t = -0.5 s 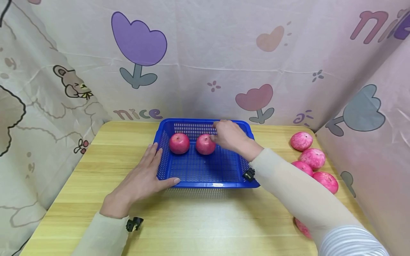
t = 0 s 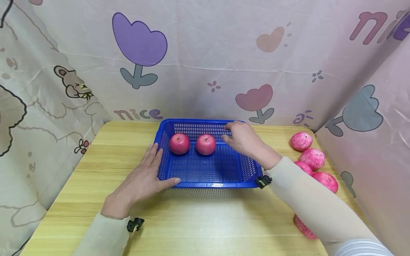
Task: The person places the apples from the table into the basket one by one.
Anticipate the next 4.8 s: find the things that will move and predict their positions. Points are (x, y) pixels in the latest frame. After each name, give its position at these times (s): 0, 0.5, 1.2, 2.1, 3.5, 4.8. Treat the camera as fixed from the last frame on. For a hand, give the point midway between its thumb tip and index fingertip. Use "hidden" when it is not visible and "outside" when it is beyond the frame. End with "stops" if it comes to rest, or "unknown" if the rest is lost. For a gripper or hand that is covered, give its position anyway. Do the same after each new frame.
pale streaked pink apple: (301, 142) (301, 142) (301, 142) (301, 142) (287, 140) (249, 117)
right hand: (221, 132) (237, 134) (272, 126) (292, 129) (282, 136) (240, 117)

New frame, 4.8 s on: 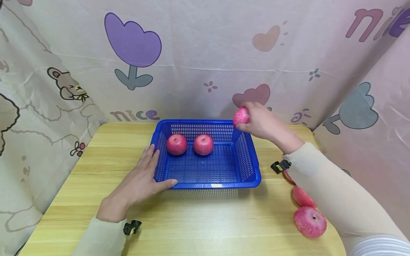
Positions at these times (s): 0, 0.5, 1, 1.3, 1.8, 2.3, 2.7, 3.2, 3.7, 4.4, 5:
pale streaked pink apple: (243, 118) (224, 135) (222, 144) (222, 144) (223, 145) stops
right hand: (237, 116) (219, 133) (214, 138) (213, 138) (216, 138) (218, 140) (220, 143) stops

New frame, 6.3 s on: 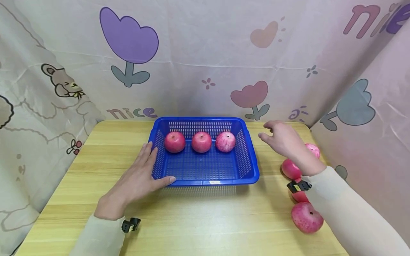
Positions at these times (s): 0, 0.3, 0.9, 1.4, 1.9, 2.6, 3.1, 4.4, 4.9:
mottled dark pink apple: (311, 152) (311, 152) (311, 152) (306, 154) (298, 151) (286, 147) (285, 145) (210, 125) (191, 142)
right hand: (259, 130) (272, 133) (294, 136) (303, 149) unknown

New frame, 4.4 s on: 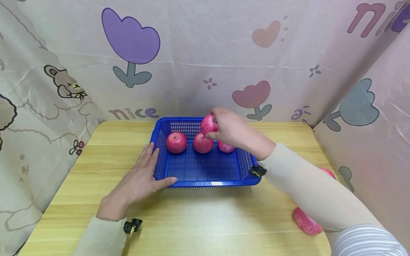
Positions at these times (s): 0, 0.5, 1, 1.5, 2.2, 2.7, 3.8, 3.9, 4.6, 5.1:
mottled dark pink apple: (211, 126) (192, 143) (189, 152) (187, 155) stops
right hand: (205, 125) (184, 143) (181, 153) (180, 155) (179, 156) (179, 155) (181, 157) (181, 157) (188, 145) (204, 142)

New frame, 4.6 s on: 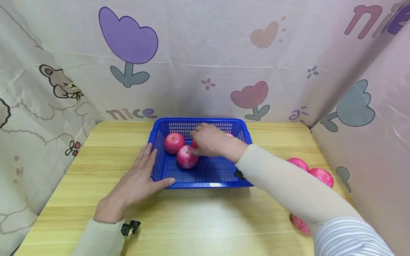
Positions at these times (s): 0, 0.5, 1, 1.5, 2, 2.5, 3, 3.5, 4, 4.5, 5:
right hand: (186, 145) (202, 143) (223, 141) (248, 142) (272, 147) (289, 153) (292, 156) (291, 162) (293, 165) (293, 166) (287, 161)

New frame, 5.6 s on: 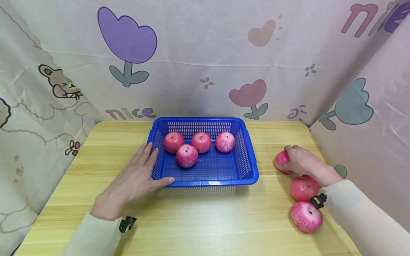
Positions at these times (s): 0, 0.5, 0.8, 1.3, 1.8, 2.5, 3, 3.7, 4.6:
bright pink apple: (286, 161) (285, 161) (285, 161) (284, 158) (281, 146) (238, 131) (221, 140) (216, 147) (215, 152)
right hand: (282, 158) (281, 158) (280, 158) (279, 155) (277, 144) (234, 130) (215, 140) (209, 146) (208, 151)

